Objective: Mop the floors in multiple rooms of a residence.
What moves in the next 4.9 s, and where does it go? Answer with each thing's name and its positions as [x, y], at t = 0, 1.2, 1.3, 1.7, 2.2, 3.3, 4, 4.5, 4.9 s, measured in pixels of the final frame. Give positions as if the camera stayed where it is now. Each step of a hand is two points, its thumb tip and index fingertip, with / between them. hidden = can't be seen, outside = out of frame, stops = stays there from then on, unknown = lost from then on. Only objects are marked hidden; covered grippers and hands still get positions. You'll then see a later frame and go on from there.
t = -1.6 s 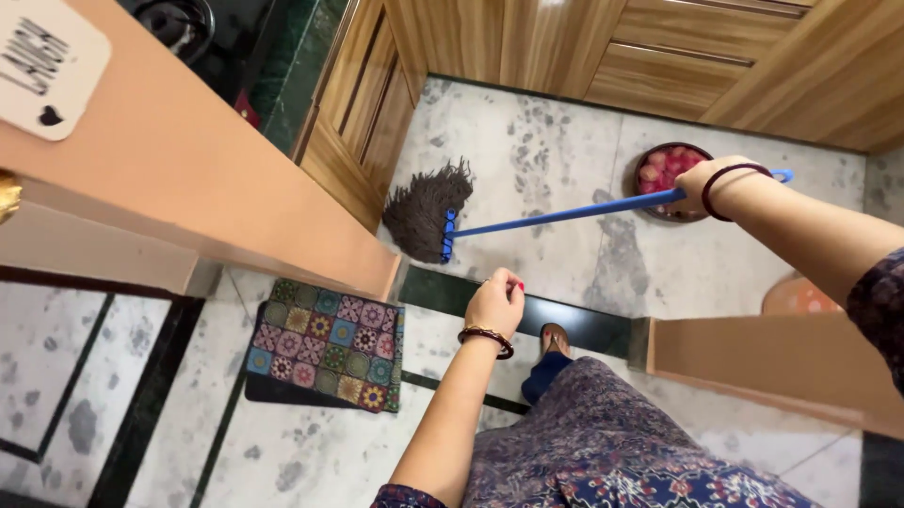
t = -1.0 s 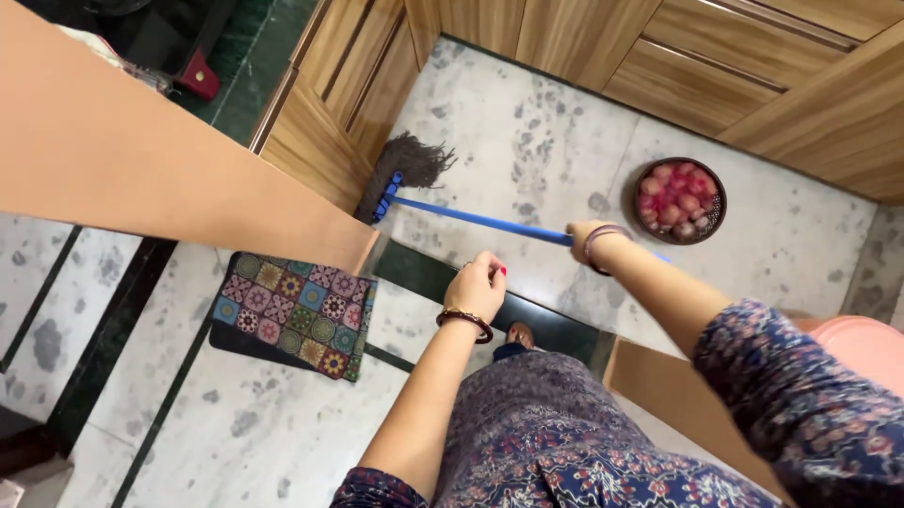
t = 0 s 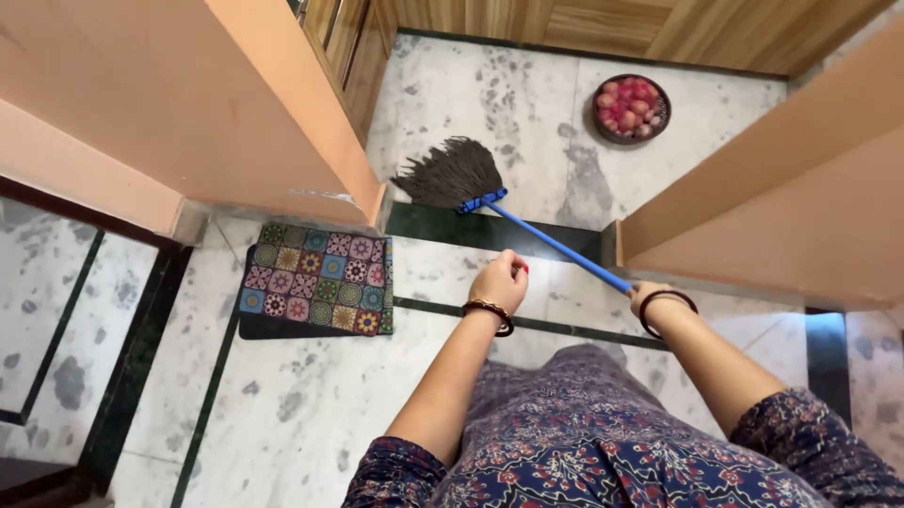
string mop with blue handle: [490, 205] [524, 322] [516, 304] [452, 238] [379, 278] [434, 212] [507, 256] [471, 208] [516, 140]
left hand: [523, 270]/[521, 267] [550, 448]/[563, 439] [537, 441]/[546, 429] [449, 391]/[454, 366] [462, 410]/[455, 411] [466, 349]/[465, 346] [481, 379]/[479, 375] [449, 316]/[456, 295] [472, 231]/[474, 214]
right hand: [629, 291]/[633, 291] outside outside/[601, 496] [483, 416]/[491, 399] [460, 481]/[465, 457] [447, 401]/[450, 393] [449, 417]/[450, 414] [461, 318]/[466, 329] [492, 227]/[498, 234]

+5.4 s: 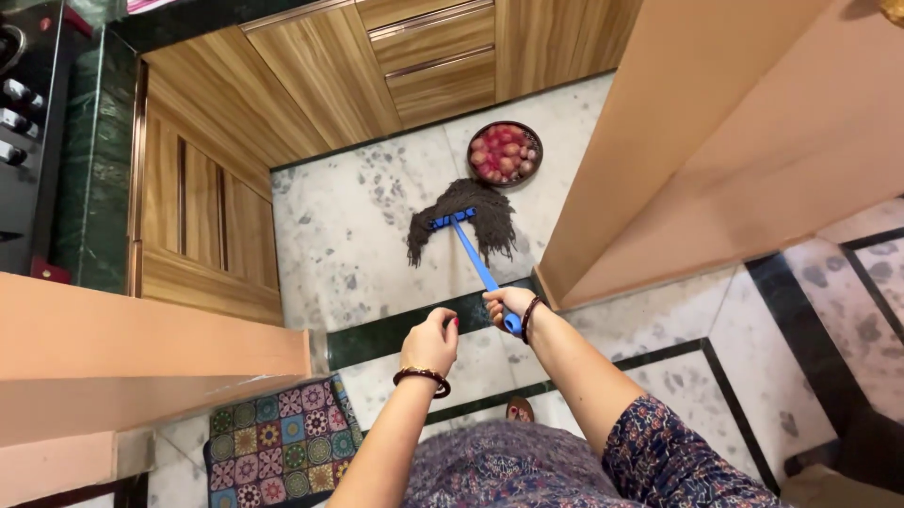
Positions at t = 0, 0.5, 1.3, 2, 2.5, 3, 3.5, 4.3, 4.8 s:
string mop with blue handle: [456, 224] [459, 210] [384, 92] [399, 76] [456, 59] [571, 66] [606, 30] [585, 29] outside
round dark basket of onions and potatoes: [504, 154] [512, 157] [499, 145] [499, 145] [517, 125] [565, 140] [572, 88] stops
left hand: [455, 321]/[451, 316] [460, 293]/[458, 292] [344, 175]/[347, 179] [428, 152]/[428, 170] [490, 173]/[488, 176] [546, 195]/[544, 197] [599, 146]/[594, 151] [561, 137]/[565, 136] [547, 107]/[558, 98]
right hand: [483, 294]/[493, 298] [482, 275]/[490, 276] [394, 186]/[399, 191] [410, 155]/[406, 165] [477, 156]/[467, 165] [522, 163]/[509, 170] [560, 78]/[561, 88] [521, 94]/[521, 99] [534, 139]/[556, 134]

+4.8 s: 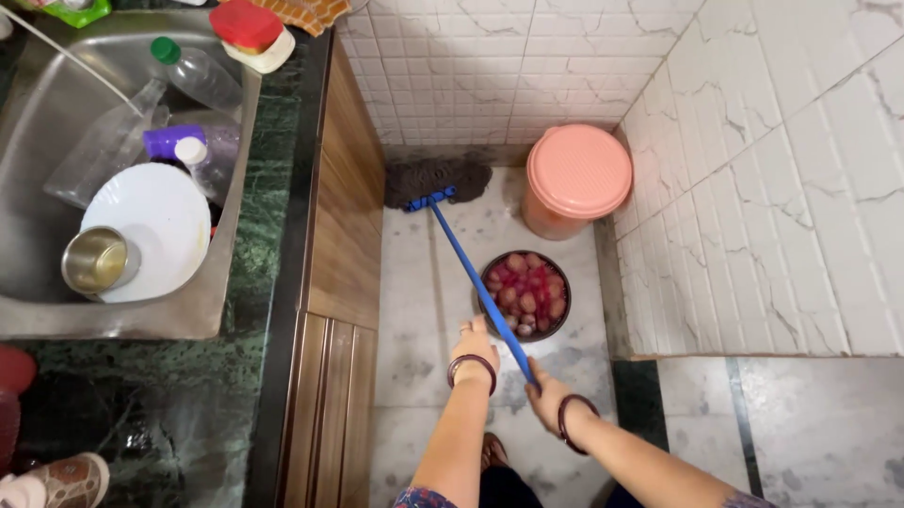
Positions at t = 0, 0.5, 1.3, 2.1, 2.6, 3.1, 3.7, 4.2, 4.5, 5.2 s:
string mop with blue handle: [434, 205] [479, 233] [427, 226] [456, 453] [558, 397] [544, 343] [516, 287] [506, 218] [509, 217] [577, 364]
round dark basket of onions and potatoes: [524, 295] [524, 295] [524, 295] [524, 295] [524, 295] [495, 280] [474, 233] [474, 166] [456, 176] [456, 176]
left hand: [490, 337]/[483, 317] [581, 369]/[574, 365] [532, 345]/[521, 335] [586, 488]/[569, 481] [663, 491]/[649, 487] outside/[608, 497] [550, 412]/[549, 411] [505, 387]/[501, 367] [513, 368]/[502, 367] outside
right hand: [530, 384]/[531, 352] [597, 453]/[591, 404] [543, 388]/[536, 348] [600, 497]/[600, 505] outside outside [558, 483]/[563, 471] [510, 412]/[508, 423] [532, 380]/[532, 393] outside

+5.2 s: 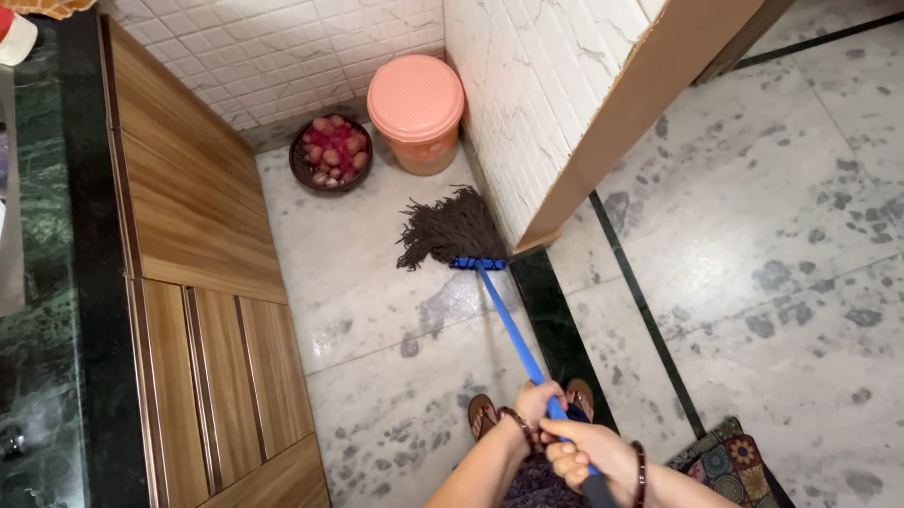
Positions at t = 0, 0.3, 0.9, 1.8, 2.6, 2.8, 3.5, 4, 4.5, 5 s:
string mop with blue handle: [482, 270] [446, 302] [414, 227] [408, 311] [443, 202] [444, 179] [364, 280] [430, 255] [509, 274] [501, 246]
left hand: [560, 387]/[559, 392] [499, 399]/[500, 406] [461, 324]/[462, 323] [471, 391]/[468, 393] [506, 305]/[503, 306] [501, 282]/[498, 283] [465, 328]/[464, 332] [527, 304]/[529, 303] [566, 354]/[563, 355] [547, 327]/[546, 324]
right hand: [552, 421]/[552, 439] [471, 442]/[493, 457] [437, 360]/[447, 377] [459, 428]/[468, 441] [504, 355]/[509, 360] [510, 327]/[509, 326] [501, 372]/[508, 379] [583, 344]/[577, 348] [584, 409]/[605, 421] [559, 371]/[567, 382]

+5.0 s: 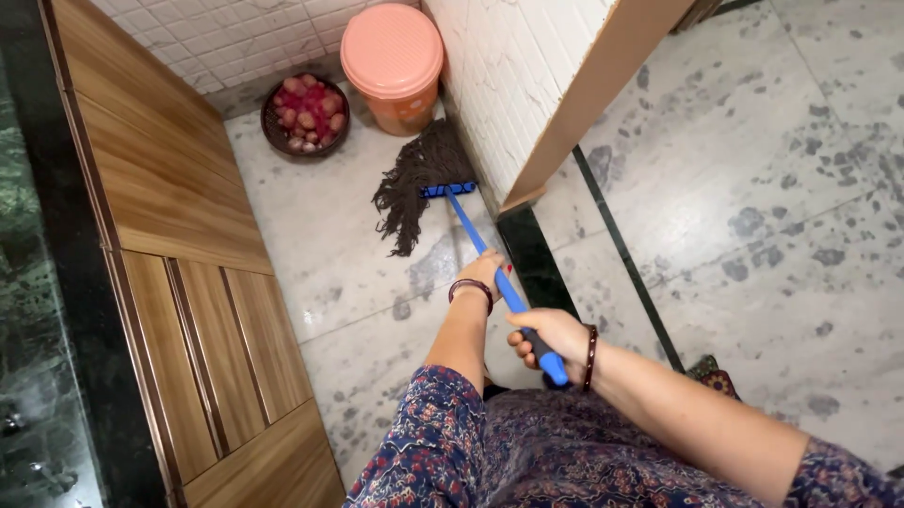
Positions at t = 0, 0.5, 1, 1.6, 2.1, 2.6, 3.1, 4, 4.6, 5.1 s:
string mop with blue handle: [451, 195] [427, 228] [463, 336] [539, 465] outside outside [449, 365] outside [361, 412] [356, 342]
left hand: [503, 277]/[501, 274] [496, 313]/[494, 308] [539, 372]/[531, 376] [582, 465]/[586, 470] outside [574, 414]/[570, 414] [534, 301]/[529, 302] [554, 500]/[552, 507] [495, 357]/[489, 354] [473, 343]/[471, 337]
right hand: [510, 318]/[518, 328] [510, 365]/[507, 337] [585, 428]/[573, 414] outside outside [667, 428]/[664, 429] [604, 303]/[602, 304] outside [578, 386]/[576, 385] [533, 405]/[516, 394]

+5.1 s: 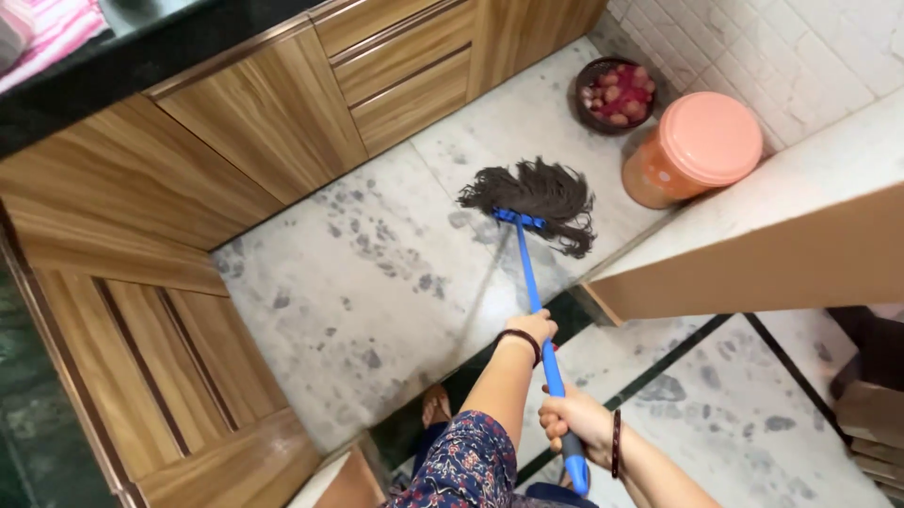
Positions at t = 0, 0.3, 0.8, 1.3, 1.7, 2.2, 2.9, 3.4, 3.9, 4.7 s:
string mop with blue handle: [520, 226] [406, 220] [302, 285] [502, 134] [586, 172] [563, 281] [500, 443] outside outside outside
left hand: [548, 334]/[550, 330] [464, 335]/[459, 323] [435, 328]/[428, 340] [555, 253]/[551, 253] [588, 302]/[583, 294] [578, 388]/[573, 381] [537, 506]/[533, 499] outside outside outside
right hand: [543, 407]/[538, 389] [470, 411]/[473, 400] [480, 377]/[473, 376] [585, 295]/[573, 294] [588, 315]/[582, 316] [612, 456]/[621, 455] outside outside outside outside

